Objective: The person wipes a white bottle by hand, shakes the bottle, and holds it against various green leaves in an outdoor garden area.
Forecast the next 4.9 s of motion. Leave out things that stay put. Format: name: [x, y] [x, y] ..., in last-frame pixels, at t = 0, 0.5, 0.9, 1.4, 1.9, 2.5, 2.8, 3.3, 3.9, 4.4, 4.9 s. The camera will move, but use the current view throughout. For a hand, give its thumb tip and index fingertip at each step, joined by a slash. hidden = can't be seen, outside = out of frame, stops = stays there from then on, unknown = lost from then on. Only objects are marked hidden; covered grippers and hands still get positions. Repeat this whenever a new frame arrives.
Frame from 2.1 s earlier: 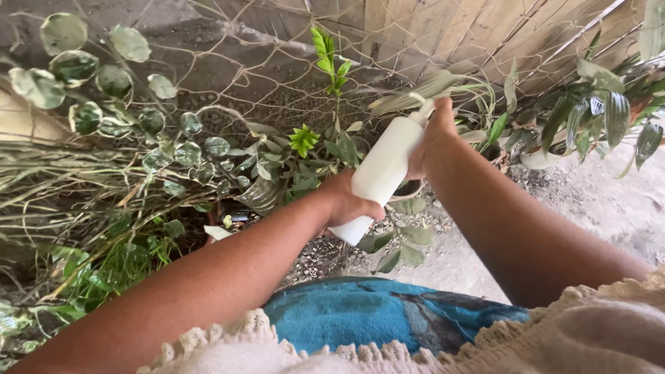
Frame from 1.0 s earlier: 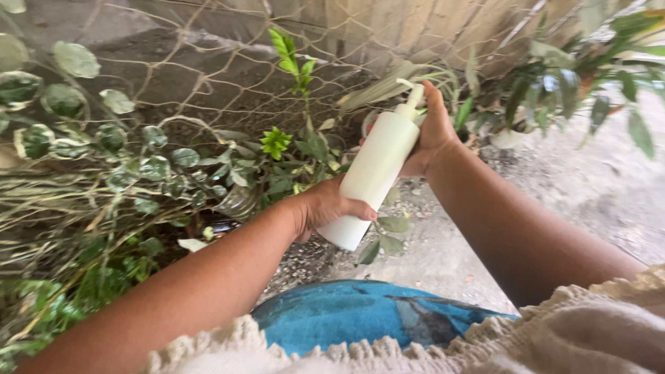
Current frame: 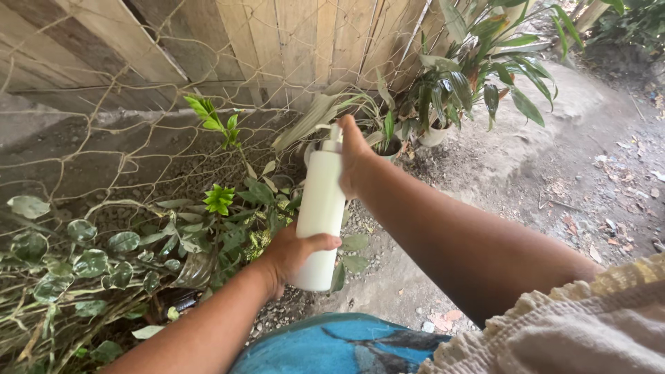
white pump bottle: [321, 213] [335, 214] [338, 212] [337, 215] [328, 214] [326, 219] [324, 206] [294, 194] [284, 190] [287, 193] [293, 210]
left hand: [336, 242]/[333, 231] [349, 242]/[346, 229] [353, 240]/[351, 235] [349, 242]/[346, 236] [340, 244]/[343, 235] [330, 246]/[335, 245] [334, 235]/[308, 210] [310, 226]/[294, 202] [303, 222]/[287, 200] [304, 223]/[290, 203] [310, 237]/[298, 219]
right hand: [338, 116]/[321, 143] [353, 115]/[331, 133] [355, 112]/[335, 138] [356, 117]/[337, 139] [355, 120]/[321, 153] [368, 133]/[334, 154] [359, 122]/[332, 150] [309, 101]/[288, 131] [299, 100]/[285, 126] [304, 102]/[289, 129] [310, 127]/[294, 150]

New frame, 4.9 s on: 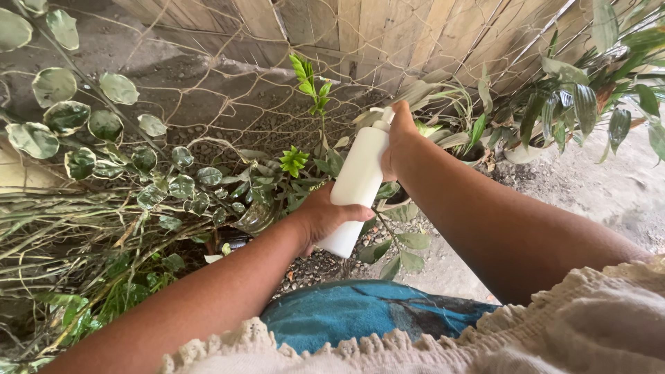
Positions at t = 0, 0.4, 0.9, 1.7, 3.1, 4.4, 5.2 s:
white pump bottle: [356, 186] [361, 187] [372, 170] [363, 155] [372, 154] [394, 205] [399, 212]
left hand: [370, 217]/[359, 196] [372, 218]/[363, 194] [380, 201]/[371, 177] [371, 186]/[368, 168] [382, 183]/[377, 165] [401, 244]/[382, 211] [406, 251]/[391, 212]
right hand: [395, 104]/[372, 125] [402, 106]/[381, 127] [425, 85]/[393, 111] [402, 69]/[368, 97] [422, 70]/[392, 95] [452, 131]/[414, 148] [466, 142]/[422, 161]

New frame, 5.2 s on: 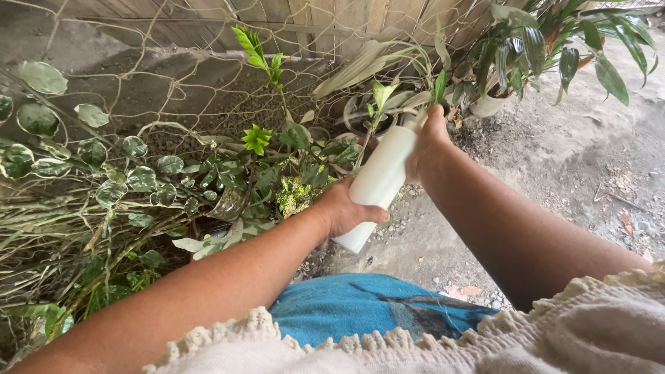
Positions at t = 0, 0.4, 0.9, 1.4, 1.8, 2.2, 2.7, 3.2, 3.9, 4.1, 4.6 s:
white pump bottle: [378, 184] [383, 188] [388, 189] [384, 192] [387, 164] [384, 143] [380, 140] [380, 133] [361, 70] [360, 68] [353, 73]
left hand: [388, 222]/[370, 185] [393, 225]/[377, 193] [396, 225]/[379, 196] [393, 228]/[376, 198] [396, 201]/[378, 174] [390, 181]/[383, 158] [389, 175]/[379, 152] [390, 166]/[383, 149] [370, 100]/[364, 100] [368, 95]/[366, 97] [361, 101]/[359, 102]
right hand: [439, 105]/[396, 129] [448, 105]/[402, 123] [444, 109]/[401, 128] [446, 113]/[405, 133] [451, 79]/[408, 104] [434, 51]/[383, 86] [442, 50]/[398, 76] [447, 44]/[401, 71] outside/[380, 29] outside/[376, 28] outside/[368, 15]

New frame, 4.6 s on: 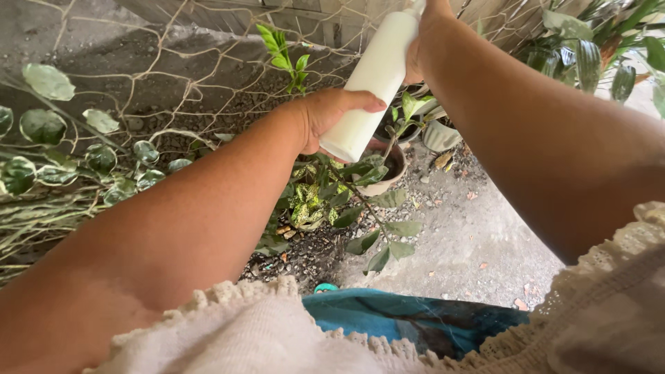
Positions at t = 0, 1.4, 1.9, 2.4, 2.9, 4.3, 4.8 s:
white pump bottle: [374, 80] [207, 127] [204, 89] [248, 108] [337, 119] [496, 132] [508, 119]
left hand: [381, 108]/[378, 109] [222, 158]/[229, 155] [215, 109]/[233, 120] [257, 135]/[272, 142] [344, 159]/[351, 157] [495, 156]/[490, 170] [514, 161]/[498, 140]
right hand: outside/[391, 23] outside/[180, 40] outside/[189, 15] outside/[235, 33] outside/[329, 46] [623, 30]/[520, 68] [614, 12]/[529, 59]

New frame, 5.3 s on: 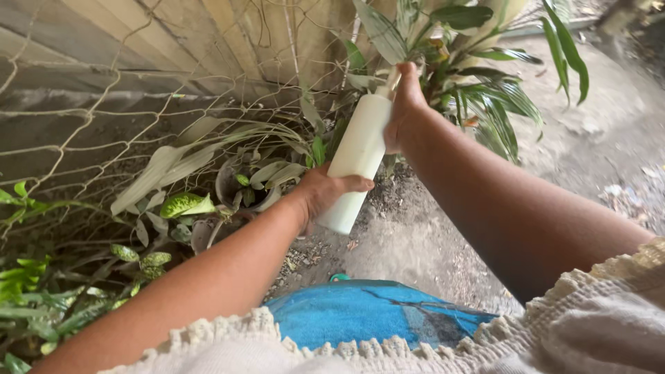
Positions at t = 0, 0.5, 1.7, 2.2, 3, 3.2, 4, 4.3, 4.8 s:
white pump bottle: [359, 156] [351, 156] [367, 156] [370, 160] [379, 147] [381, 138] [389, 132] [384, 141] [377, 145]
left hand: [369, 187]/[363, 174] [363, 184]/[359, 180] [374, 181]/[369, 186] [375, 183]/[370, 194] [390, 182]/[367, 165] [391, 173]/[374, 159] [398, 169]/[384, 155] [393, 174]/[381, 161] [390, 178]/[376, 164]
right hand: [402, 63]/[369, 95] [389, 62]/[364, 89] [414, 67]/[380, 97] [421, 71]/[381, 106] [436, 56]/[396, 88] [439, 46]/[396, 78] [452, 38]/[406, 74] [444, 49]/[401, 82] [435, 51]/[394, 86]

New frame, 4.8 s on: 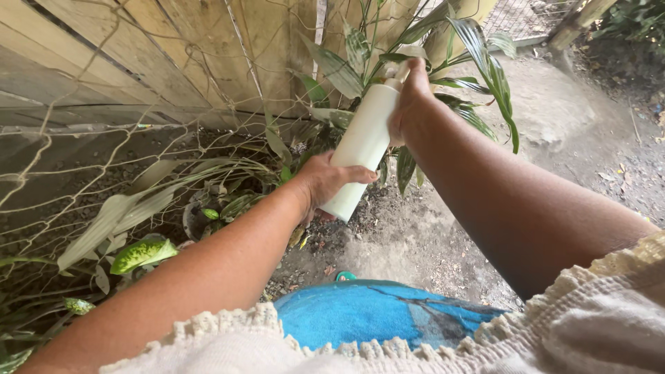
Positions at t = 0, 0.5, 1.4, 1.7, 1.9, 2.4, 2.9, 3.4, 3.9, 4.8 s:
white pump bottle: [361, 146] [356, 148] [372, 139] [391, 140] [394, 148] [370, 175] [360, 175] [373, 151] [388, 128] [385, 109]
left hand: [373, 178]/[360, 165] [365, 181]/[352, 168] [383, 175]/[369, 157] [399, 178]/[383, 158] [402, 184]/[388, 167] [380, 218]/[371, 189] [363, 214]/[361, 190] [372, 191]/[376, 178] [391, 166]/[391, 161] [396, 153]/[364, 127]
right hand: [414, 54]/[375, 89] [405, 56]/[370, 91] [427, 40]/[389, 78] [450, 42]/[412, 81] [456, 55]/[416, 91] [421, 75]/[383, 107] [429, 81]/[389, 111] [437, 40]/[391, 76] [456, 15]/[412, 53] outside/[390, 42]

